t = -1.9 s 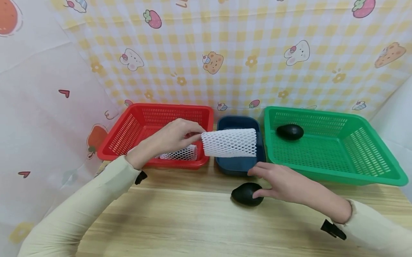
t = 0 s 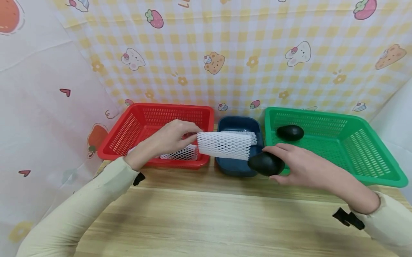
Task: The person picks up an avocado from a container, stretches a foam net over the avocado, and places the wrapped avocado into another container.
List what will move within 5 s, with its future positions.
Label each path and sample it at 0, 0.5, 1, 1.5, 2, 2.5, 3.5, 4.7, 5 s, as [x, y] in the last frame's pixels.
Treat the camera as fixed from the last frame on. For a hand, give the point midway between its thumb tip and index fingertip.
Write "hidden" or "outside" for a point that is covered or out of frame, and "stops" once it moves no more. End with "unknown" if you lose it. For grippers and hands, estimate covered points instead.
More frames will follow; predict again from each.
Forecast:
dark avocado: [266, 163] [270, 156] [268, 153] [263, 153] [255, 153] [254, 154] [249, 154] [243, 147] [241, 147]
white foam net sleeve: [224, 145] [223, 146] [224, 146] [228, 149] [233, 152] [233, 152] [235, 153] [233, 147] [233, 147]
left hand: [199, 139] [199, 139] [201, 141] [203, 143] [207, 146] [211, 139] [237, 153] [235, 147] [236, 147]
right hand: [265, 166] [269, 159] [267, 156] [262, 156] [253, 154] [253, 156] [251, 153] [258, 151] [255, 150]

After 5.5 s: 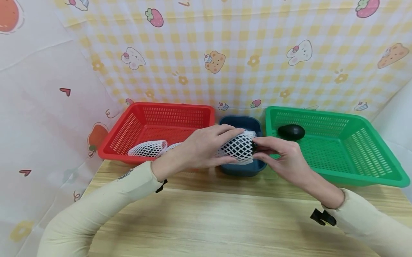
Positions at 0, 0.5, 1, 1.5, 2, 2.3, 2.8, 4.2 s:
dark avocado: [238, 147] [236, 147] [237, 149] [234, 148] [235, 150] [236, 151] [239, 150] [229, 149]
left hand: [238, 149] [242, 149] [244, 151] [239, 152] [241, 154] [242, 154] [244, 153] [225, 151]
right hand: [252, 151] [251, 150] [248, 151] [251, 147] [241, 146] [236, 147] [237, 147] [245, 153]

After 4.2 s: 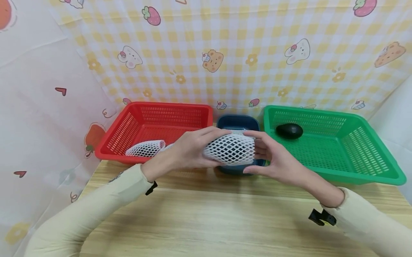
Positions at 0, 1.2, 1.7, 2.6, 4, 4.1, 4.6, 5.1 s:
dark avocado: [227, 149] [199, 136] [187, 129] [182, 130] [175, 135] stops
white foam net sleeve: [229, 149] [201, 136] [189, 129] [183, 130] [176, 135] stops
left hand: [223, 151] [197, 138] [183, 130] [178, 129] [208, 142] [213, 145] [227, 171] [226, 172]
right hand: [243, 152] [273, 165] stops

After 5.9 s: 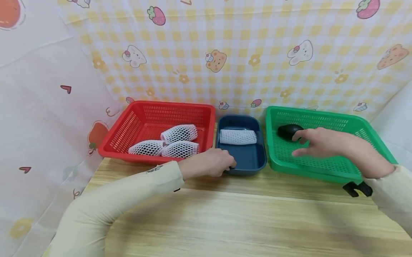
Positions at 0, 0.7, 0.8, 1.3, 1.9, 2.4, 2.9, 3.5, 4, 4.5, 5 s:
dark avocado: [291, 131] [291, 131] [291, 131] [291, 131] [290, 132] [289, 132] [290, 133] [291, 125] [286, 127] [273, 145] [260, 168]
right hand: [291, 148] [307, 131] [308, 130] [302, 128] [290, 126] [288, 132] [290, 132] [289, 127] [283, 130] [270, 148] [257, 170]

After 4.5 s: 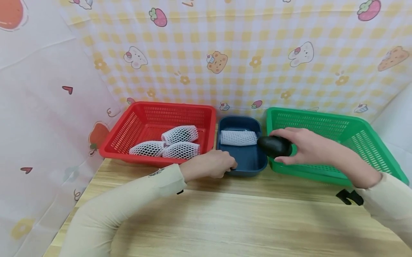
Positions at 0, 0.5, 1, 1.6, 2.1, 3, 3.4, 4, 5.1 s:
dark avocado: [275, 146] [261, 169] [253, 193] stops
white foam net sleeve: [239, 138] [239, 138] [239, 138] [239, 138] [239, 138] [239, 138] [239, 138] [240, 138] [248, 138]
left hand: [228, 174] [229, 174] [228, 173] [229, 173] [248, 160] [255, 133] [253, 133] [244, 134] [252, 131]
right hand: [271, 149] [258, 172] [251, 195] stops

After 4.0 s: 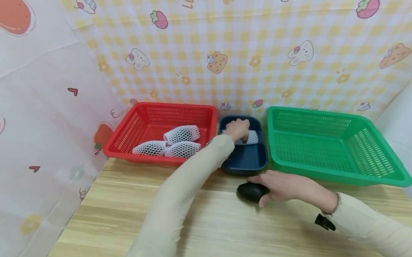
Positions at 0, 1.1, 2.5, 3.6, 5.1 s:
white foam net sleeve: [240, 137] [247, 136] [229, 137] [238, 140] [228, 144]
left hand: [245, 133] [252, 130] [233, 129] [216, 146] [207, 137]
right hand: [251, 194] [251, 194] [264, 148] [261, 152] [257, 172]

